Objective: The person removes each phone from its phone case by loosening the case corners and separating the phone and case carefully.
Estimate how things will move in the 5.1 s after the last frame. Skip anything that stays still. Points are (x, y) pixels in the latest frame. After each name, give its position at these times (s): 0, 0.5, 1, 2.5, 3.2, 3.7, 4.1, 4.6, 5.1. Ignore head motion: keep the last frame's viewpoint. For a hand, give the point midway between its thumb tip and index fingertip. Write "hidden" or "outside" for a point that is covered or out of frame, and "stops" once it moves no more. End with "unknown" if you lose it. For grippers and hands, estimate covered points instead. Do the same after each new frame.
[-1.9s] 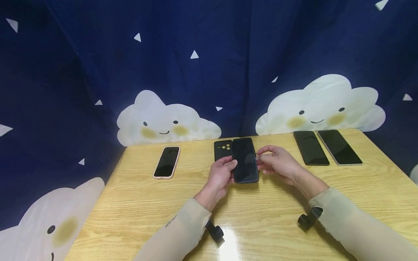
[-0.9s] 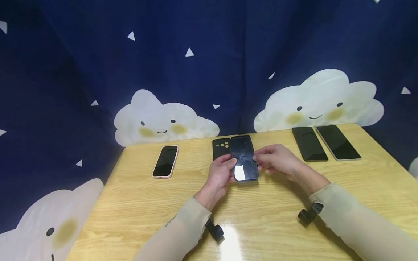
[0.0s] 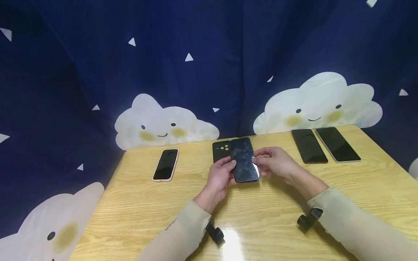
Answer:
dark blue smartphone: (244, 159) (246, 159) (255, 153) (285, 147) (287, 146) stops
black phone case: (244, 161) (243, 161) (241, 161) (241, 160) (242, 160) (241, 159) (241, 159) (236, 157) (211, 152)
left hand: (237, 158) (236, 158) (234, 157) (234, 158) (234, 158) (233, 157) (233, 157) (229, 155) (205, 151)
right hand: (254, 159) (256, 156) (266, 151) (296, 143) (299, 144) (301, 143) (300, 141) (291, 140) (281, 149)

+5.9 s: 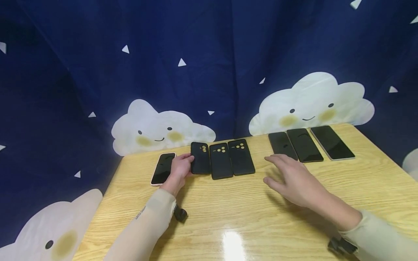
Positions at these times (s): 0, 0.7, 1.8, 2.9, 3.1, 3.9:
small black smartphone: (163, 168) (163, 168) (163, 168) (165, 167) (165, 167) (176, 158)
pink phone case: (163, 170) (163, 170) (163, 170) (165, 169) (165, 169) (176, 159)
left hand: (195, 155) (195, 156) (181, 155) (167, 169) (166, 167) (173, 155)

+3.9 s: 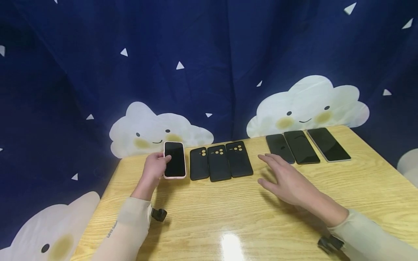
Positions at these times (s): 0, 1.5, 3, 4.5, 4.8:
small black smartphone: (174, 159) (235, 166) stops
pink phone case: (174, 161) (235, 167) stops
left hand: (171, 157) (230, 164) stops
right hand: (260, 167) (250, 148) stops

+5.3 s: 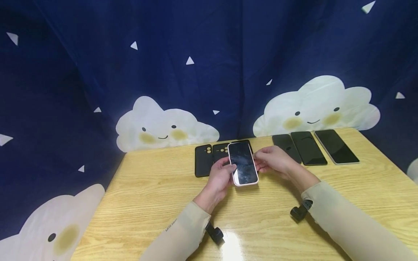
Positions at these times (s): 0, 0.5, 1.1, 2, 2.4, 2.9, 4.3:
right hand: (255, 158) (260, 175) (259, 178) (259, 179) (258, 178) (258, 165) (256, 159)

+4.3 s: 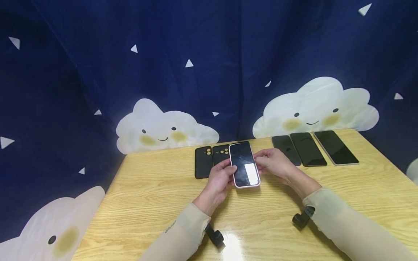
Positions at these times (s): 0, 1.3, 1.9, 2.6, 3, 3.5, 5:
small black smartphone: (245, 165) (244, 165) (244, 164) (245, 165) (244, 165) (244, 165) (253, 155)
pink phone case: (245, 166) (244, 166) (244, 166) (244, 167) (244, 167) (244, 166) (236, 160)
left hand: (238, 162) (238, 163) (238, 162) (238, 163) (238, 163) (238, 163) (231, 157)
right hand: (256, 160) (256, 160) (254, 161) (254, 162) (254, 161) (253, 163) (262, 154)

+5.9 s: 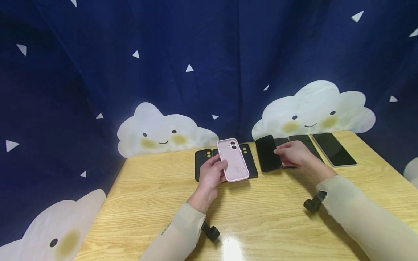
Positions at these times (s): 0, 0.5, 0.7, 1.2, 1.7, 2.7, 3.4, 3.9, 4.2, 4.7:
pink phone case: (233, 160) (233, 160) (233, 160) (233, 160) (233, 160) (233, 159) (233, 159) (232, 159) (229, 157) (212, 158)
left hand: (227, 158) (226, 158) (227, 158) (226, 158) (226, 158) (227, 158) (226, 157) (226, 157) (223, 156) (205, 154)
right hand: (276, 150) (275, 152) (276, 152) (277, 151) (280, 152) (270, 152) (270, 154) (270, 151) (267, 148) (264, 155)

